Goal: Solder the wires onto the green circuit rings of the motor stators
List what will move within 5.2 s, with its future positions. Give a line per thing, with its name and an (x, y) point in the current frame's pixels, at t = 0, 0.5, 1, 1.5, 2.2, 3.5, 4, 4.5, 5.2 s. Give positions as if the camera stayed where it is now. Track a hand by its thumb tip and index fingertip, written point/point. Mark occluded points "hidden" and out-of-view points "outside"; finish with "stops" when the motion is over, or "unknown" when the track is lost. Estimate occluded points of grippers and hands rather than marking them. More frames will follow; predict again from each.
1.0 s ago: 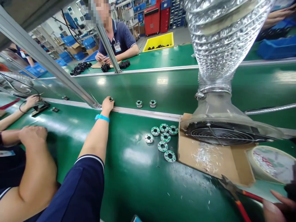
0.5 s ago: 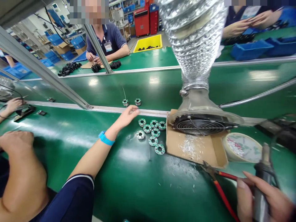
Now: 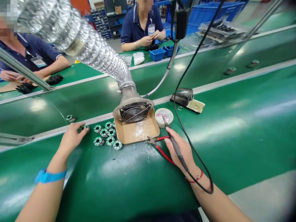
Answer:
soldering iron: (176, 147) (180, 155) (165, 171) (158, 170) (170, 172) (176, 181) (179, 165) (182, 153) (174, 150)
red-handled wire cutters: (156, 142) (156, 142) (156, 142) (156, 142) (156, 142) (156, 142) (156, 142) (156, 142) (162, 163)
thin solder wire: (59, 112) (69, 164) (94, 182) (96, 176) (95, 167) (106, 171) (104, 166) (99, 158) (101, 165)
motor stator with green ring: (82, 128) (101, 178) (142, 192) (143, 185) (141, 163) (141, 164) (142, 163) (142, 164) (139, 169)
left hand: (88, 127)/(86, 124) (110, 177)/(109, 164) (154, 199)/(152, 176) (154, 192)/(150, 173) (130, 166)/(133, 160) (138, 163)/(141, 152) (144, 164)/(146, 154) (143, 167)/(146, 155) (145, 171)/(142, 161)
right hand: (165, 139)/(164, 129) (168, 153)/(168, 142) (148, 176)/(142, 156) (145, 176)/(140, 159) (154, 168)/(149, 154) (164, 181)/(166, 171) unknown

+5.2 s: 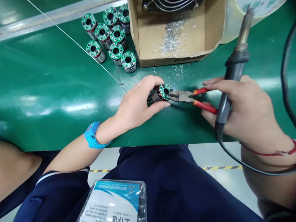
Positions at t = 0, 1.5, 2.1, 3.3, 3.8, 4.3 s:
soldering iron: (233, 77) (239, 61) (241, 65) (249, 89) (224, 84) (178, 94)
red-handled wire cutters: (192, 97) (198, 63) stops
thin solder wire: (86, 51) outside outside hidden hidden (52, 32)
motor stator with green ring: (90, 24) (91, 26) (86, 25) (192, 105) (181, 94) (170, 84)
motor stator with green ring: (164, 93) outside stops
left hand: (164, 103)/(165, 88) (97, 46)/(93, 27) (96, 41)/(89, 18) (183, 122)/(184, 95) (173, 108)/(175, 89) (148, 101)/(150, 80)
right hand: (201, 106)/(201, 88) (214, 70)/(241, 35) (218, 71)/(237, 44) (186, 93)/(190, 53) (175, 97)/(195, 52) (161, 101)/(159, 78)

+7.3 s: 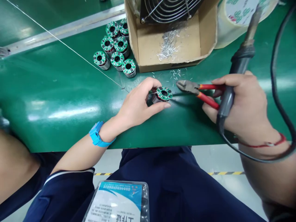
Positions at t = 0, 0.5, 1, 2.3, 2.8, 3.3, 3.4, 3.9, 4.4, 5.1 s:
soldering iron: (235, 74) (221, 88) (241, 52) (248, 92) (219, 92) (218, 100) (217, 100) (185, 104) (174, 91) (233, 103)
red-handled wire cutters: (198, 90) (187, 97) (191, 67) (194, 66) stops
thin solder wire: (86, 59) (80, 57) outside (35, 54) hidden (80, 65) (84, 65) (77, 46) (77, 46) (15, 13)
motor stator with green ring: (163, 94) (161, 89) outside outside stops
motor stator with green ring: hidden outside outside (126, 94) (169, 110) (170, 114) (171, 114) (165, 102) (164, 90) (165, 90)
motor stator with green ring: hidden hidden hidden outside outside outside outside outside (59, 0) (93, 49)
left hand: (167, 104)/(161, 92) (162, 101)/(161, 87) (62, 13)/(56, 6) (133, 103)/(128, 89) (178, 127)/(179, 105) (175, 131)/(182, 108) (174, 131)/(184, 108) (161, 113)/(165, 96) (71, 9)/outside (106, 68)/(102, 69)
right hand: (202, 101)/(208, 82) (195, 105)/(201, 91) (193, 76)/(213, 54) (204, 91)/(214, 56) (172, 98)/(171, 65) (174, 101)/(177, 77) (174, 101)/(174, 77) (159, 109)/(169, 81) (158, 98)/(159, 79) (195, 100)/(205, 82)

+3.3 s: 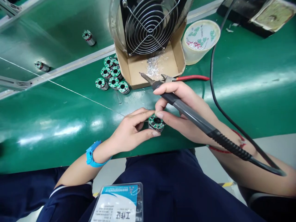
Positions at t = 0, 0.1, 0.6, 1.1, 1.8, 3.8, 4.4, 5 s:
soldering iron: (185, 110) (184, 110) (168, 114) (162, 102) (202, 110) (221, 87) (207, 94) (206, 95)
red-handled wire cutters: (176, 79) (176, 79) (176, 79) (176, 79) (176, 79) (176, 79) (171, 109) (172, 96)
thin solder wire: (90, 100) (92, 99) (86, 82) (86, 82) (54, 75) (91, 84) (92, 89) (79, 80)
motor stator with green ring: (156, 122) (156, 122) (154, 113) (153, 103) (153, 103) (153, 104) (150, 108) (139, 100)
motor stator with green ring: (88, 38) (88, 38) (88, 38) (72, 46) (96, 77) stops
left hand: (163, 136)/(166, 117) (162, 136)/(167, 117) (153, 121)/(154, 108) (79, 49)/(67, 42) (106, 92)/(103, 93) (154, 111)/(159, 98) (161, 113)/(155, 103) (151, 104)/(146, 92)
right hand: (157, 113)/(155, 96) (157, 113)/(153, 96) (150, 119)/(153, 97) (151, 109)/(148, 95) (177, 109)/(180, 95) (188, 95)/(200, 66) (191, 113)/(189, 97) (185, 104)/(190, 91)

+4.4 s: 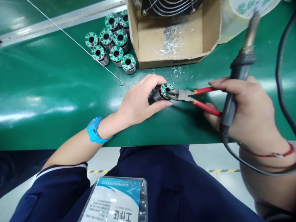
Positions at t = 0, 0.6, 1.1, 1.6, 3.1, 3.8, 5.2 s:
soldering iron: (236, 83) (235, 85) (239, 64) (238, 70) (208, 94) (238, 107) hidden
red-handled wire cutters: (192, 97) (197, 81) (192, 71) (188, 73) stops
thin solder wire: (83, 48) (58, 22) outside outside outside (90, 21) (93, 53)
motor stator with green ring: (166, 92) (160, 73) outside outside outside outside hidden
motor stator with green ring: (92, 41) (92, 41) (92, 41) (90, 45) (169, 99) (165, 91) (165, 91)
left hand: (171, 102)/(167, 88) (163, 89)/(158, 71) outside (89, 59)/(92, 32) (167, 110)/(171, 96) (148, 94)/(159, 85) (157, 100)/(167, 84)
right hand: (205, 106)/(209, 86) (203, 95)/(214, 78) (195, 80)/(213, 59) (212, 72)/(238, 37) (168, 103)/(182, 66) (206, 104)/(217, 84) unknown

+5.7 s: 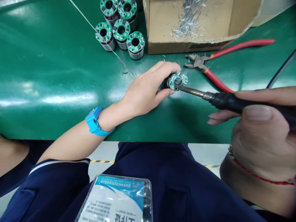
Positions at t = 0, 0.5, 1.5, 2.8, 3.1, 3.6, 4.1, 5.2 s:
soldering iron: hidden outside (235, 85) (269, 56) (294, 83) (281, 97) (253, 100) (261, 90)
red-handled wire cutters: (204, 63) (204, 63) (204, 93) (227, 45) stops
thin solder wire: (95, 29) (78, 5) (77, 3) outside (3, 7) hidden hidden (63, 2)
motor stator with green ring: (177, 81) (176, 84) (176, 86) outside stops
motor stator with green ring: (105, 35) (105, 35) (105, 35) (101, 39) (118, 58) (196, 106) (196, 109) (181, 81)
left hand: (169, 93)/(180, 78) (165, 96)/(183, 79) (172, 96)/(172, 81) (109, 58)/(104, 38) (125, 74)/(117, 51) (199, 128)/(188, 101) (200, 129)/(190, 101) (158, 84)/(161, 89)

